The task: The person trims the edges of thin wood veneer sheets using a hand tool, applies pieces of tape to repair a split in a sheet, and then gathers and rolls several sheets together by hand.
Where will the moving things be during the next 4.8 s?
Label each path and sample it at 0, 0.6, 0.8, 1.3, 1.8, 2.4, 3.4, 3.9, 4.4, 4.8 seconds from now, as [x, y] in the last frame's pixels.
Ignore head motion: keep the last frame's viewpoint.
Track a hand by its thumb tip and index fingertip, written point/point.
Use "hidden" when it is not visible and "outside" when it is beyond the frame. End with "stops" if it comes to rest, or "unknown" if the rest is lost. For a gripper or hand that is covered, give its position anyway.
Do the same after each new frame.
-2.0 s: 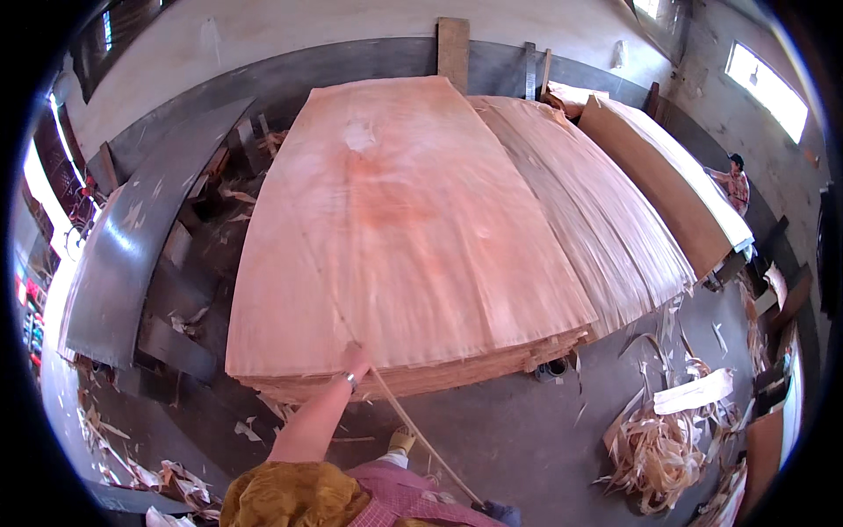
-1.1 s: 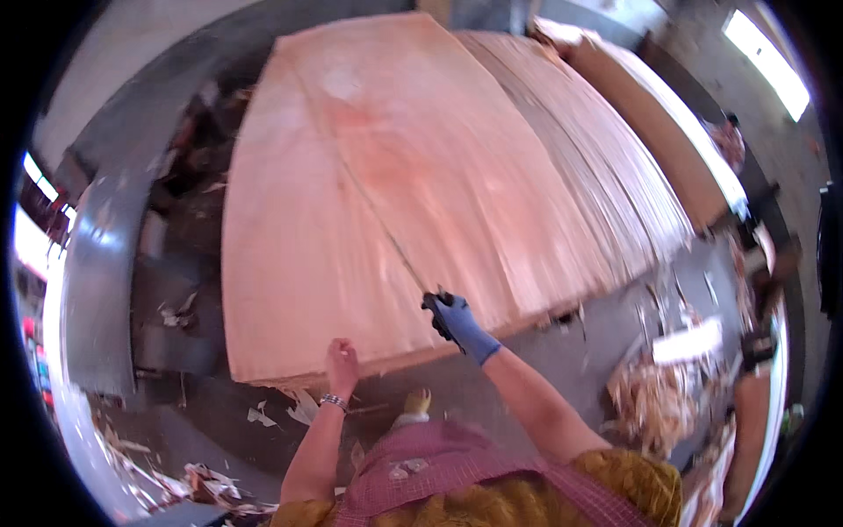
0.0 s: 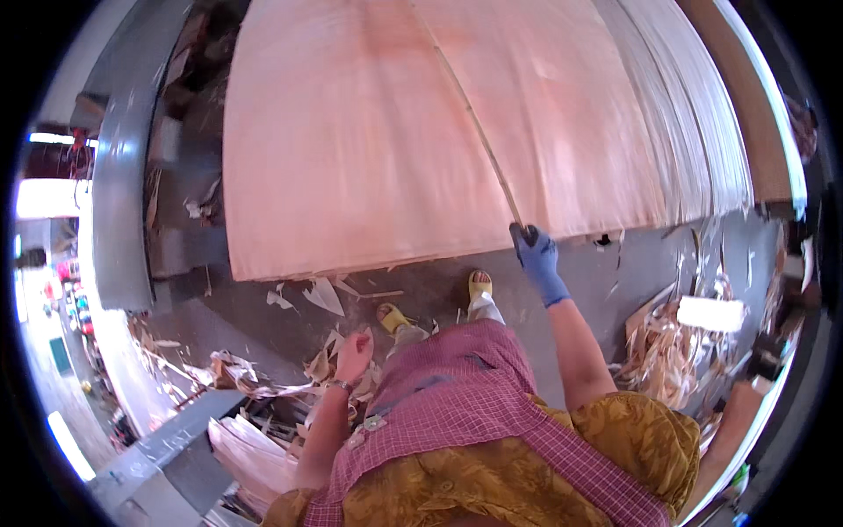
long thin bamboo stick: [469, 108] [147, 177] [135, 195] [114, 205] [126, 214] [126, 214] hidden hidden hidden hidden
small black knife: [524, 233] [231, 282] [187, 266] [132, 252] [133, 251] [133, 251] hidden hidden hidden hidden
red-handled scissors: hidden hidden [146, 305] [146, 305] [151, 306] [179, 338] [358, 291] [416, 283] [417, 252] [429, 251]
left hand: [371, 342]/[366, 339] [273, 381]/[277, 382] [246, 366]/[250, 366] [162, 330]/[166, 331] [155, 311]/[154, 309] [185, 350]/[191, 354] [263, 269]/[269, 261] [297, 253]/[310, 244] [301, 253]/[324, 243] [300, 253]/[323, 242]
right hand: [513, 227]/[521, 240] [207, 265]/[220, 275] [169, 259]/[178, 265] [130, 258]/[126, 243] [150, 297]/[149, 287] [189, 354]/[192, 348] [345, 279]/[360, 283] [403, 277]/[413, 282] [400, 238]/[416, 260] [411, 236]/[422, 260]

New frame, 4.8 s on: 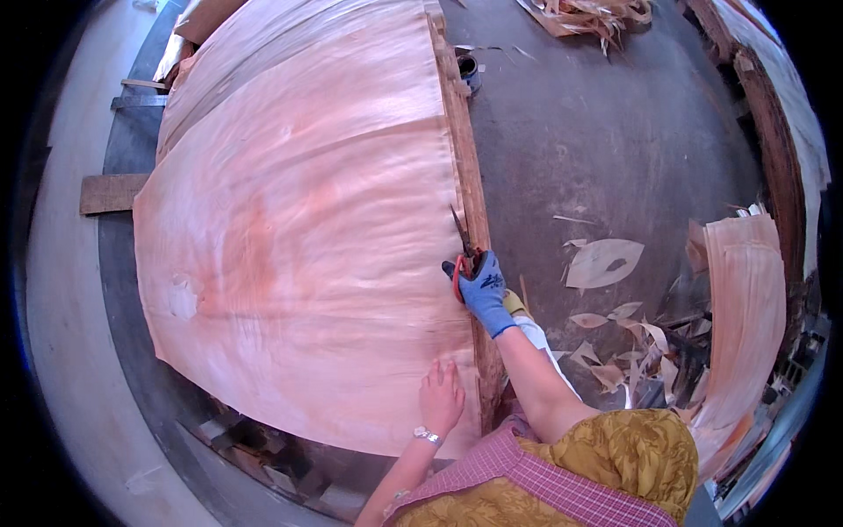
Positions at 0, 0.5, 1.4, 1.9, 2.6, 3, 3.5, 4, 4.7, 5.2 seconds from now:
red-handled scissors: [465, 248] [469, 241] [464, 259] [461, 228] [457, 209] [459, 203] [455, 185] [455, 164] [496, 178] [466, 209]
right hand: [449, 268]/[479, 256] [454, 254]/[483, 247] [455, 270]/[480, 268] [450, 240]/[479, 238] [445, 220]/[478, 219] [447, 212]/[477, 214] [441, 194]/[473, 197] [441, 170]/[471, 175] [481, 183]/[487, 182] [459, 220]/[471, 210]

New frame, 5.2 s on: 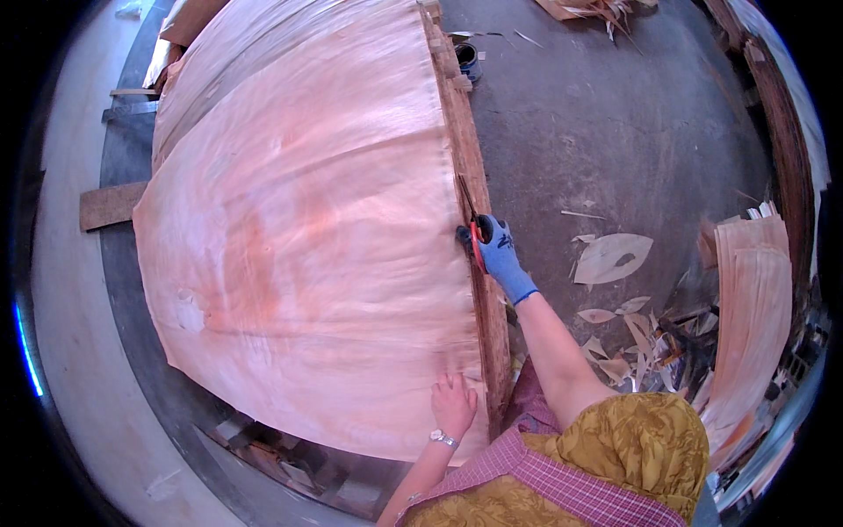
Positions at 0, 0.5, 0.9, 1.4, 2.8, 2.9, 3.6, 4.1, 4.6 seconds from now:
red-handled scissors: [473, 221] [496, 240] [494, 306] [487, 298] [487, 389] [488, 387] [510, 374] [567, 455] [538, 521]
left hand: [472, 391]/[459, 372] [471, 389]/[459, 365] [472, 389]/[459, 373] [474, 393]/[460, 375] [488, 450]/[474, 436] [489, 451]/[475, 436] [495, 452]/[476, 438] [584, 481]/[579, 477] [639, 482]/[642, 477]
right hand: [466, 233]/[479, 219] [490, 244]/[493, 233] [489, 314]/[497, 301] [483, 308]/[492, 293] [479, 403]/[491, 388] [479, 402]/[492, 386] [499, 387]/[505, 374] [568, 462]/[560, 452] [543, 524]/[534, 519]

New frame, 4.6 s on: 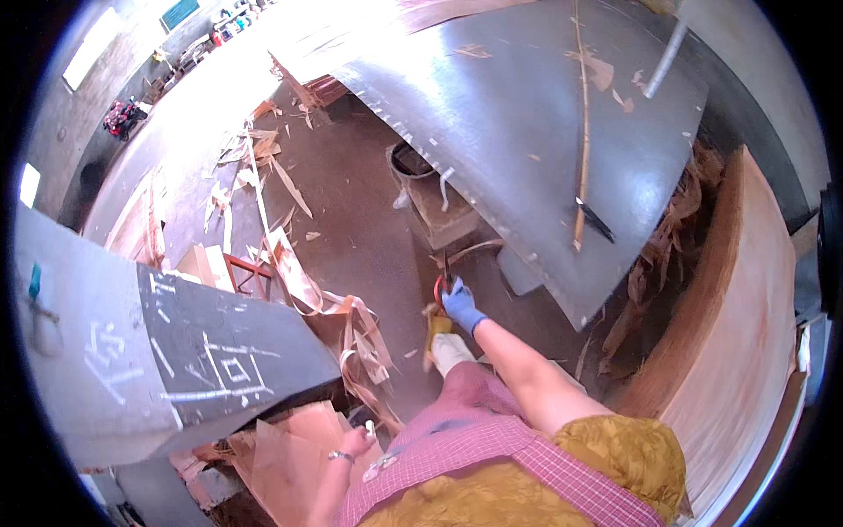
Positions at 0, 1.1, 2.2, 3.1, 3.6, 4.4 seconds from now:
long thin bamboo stick: [585, 125] [585, 110] [371, 14] [333, 28] [347, 20] [333, 9]
small black knife: [595, 220] [590, 230] [344, 53] [328, 80] [309, 40] [291, 43]
red-handled scissors: [444, 279] [439, 220] hidden hidden hidden hidden
large veneer sheet with a hole: hidden hidden [334, 9] [346, 24] [332, 3] outside
left hand: [376, 437]/[369, 432] [307, 239]/[308, 239] [257, 109]/[258, 112] [271, 69]/[267, 71] [285, 62]/[287, 62] [290, 49]/[287, 50]
right hand: [441, 290]/[455, 281] [582, 229]/[591, 238] [345, 49]/[342, 54] [324, 82]/[329, 85] [308, 40]/[310, 44] [292, 45]/[291, 48]

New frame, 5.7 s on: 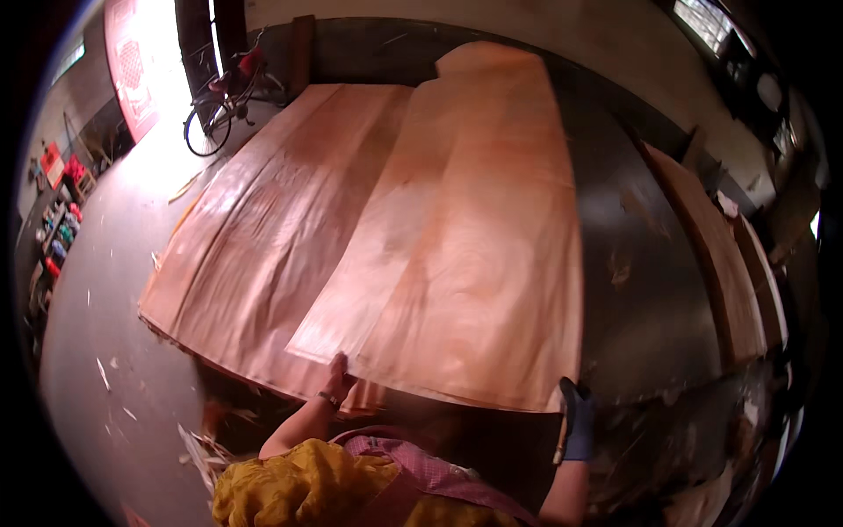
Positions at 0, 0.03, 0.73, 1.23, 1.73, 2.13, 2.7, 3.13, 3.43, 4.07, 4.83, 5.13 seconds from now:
long thin bamboo stick: [576, 263] [572, 254] [674, 280] [682, 285] hidden hidden hidden [722, 291] [706, 291] [663, 289] [667, 270] [667, 270]
small black knife: [566, 393] [570, 384] [683, 371] [690, 368] [696, 365] [685, 374] [710, 362] [710, 378] [706, 377] [681, 351] [680, 458] [683, 467]
large veneer sheet with a hole: [461, 237] [455, 231] [606, 255] [625, 252] [641, 253] [655, 261] [655, 264] [658, 268] [660, 273] [650, 276] [671, 275] [671, 275]
left hand: [340, 349]/[353, 355] [351, 349]/[363, 355] [560, 362]/[565, 370] [594, 370]/[597, 376] [617, 374]/[621, 377] [626, 378]/[627, 381] [627, 370]/[629, 376] [632, 368]/[633, 373] [632, 369]/[633, 373] [637, 372]/[637, 376] [703, 408]/[701, 409] [765, 433]/[765, 436]
right hand: [565, 382]/[569, 384] [578, 380]/[582, 381] [677, 369]/[679, 368] [686, 366]/[682, 368] [695, 367]/[694, 373] [684, 377]/[683, 381] [713, 354]/[710, 356] [711, 376]/[707, 384] [707, 375]/[704, 379] [684, 348]/[678, 356] [684, 453]/[675, 460] [687, 466]/[681, 468]

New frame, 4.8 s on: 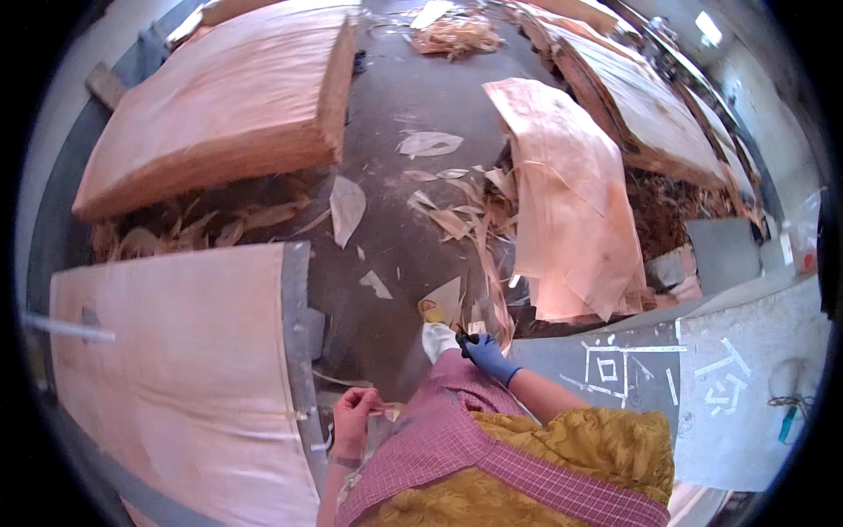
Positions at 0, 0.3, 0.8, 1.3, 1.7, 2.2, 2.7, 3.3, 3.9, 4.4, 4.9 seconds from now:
small black knife: [464, 343] [485, 291] [544, 249] [576, 254] [573, 271] [556, 265] [443, 154] [294, 46] [146, 97] [129, 169] [71, 225]
small veneer offcut sheet: [580, 237] [580, 237] [580, 237] [579, 229] [582, 230] [585, 194] [537, 163] [302, 103] [129, 162] [67, 196] [32, 270]
left hand: [370, 390]/[372, 396] [566, 261]/[574, 225] [654, 75]/[688, 72] [644, 89]/[674, 104] [596, 181]/[588, 184] [606, 152]/[603, 169] [501, 144]/[498, 150] [313, 131]/[276, 130] [115, 190]/[109, 206] unknown
right hand: [457, 338]/[463, 350] [486, 286]/[485, 290] [541, 242]/[536, 250] [570, 246]/[585, 257] [569, 271]/[576, 270] [552, 265]/[552, 260] [532, 212]/[529, 211] [286, 50]/[291, 52] [136, 96]/[137, 105] [129, 176]/[126, 173] [67, 224]/[69, 230]

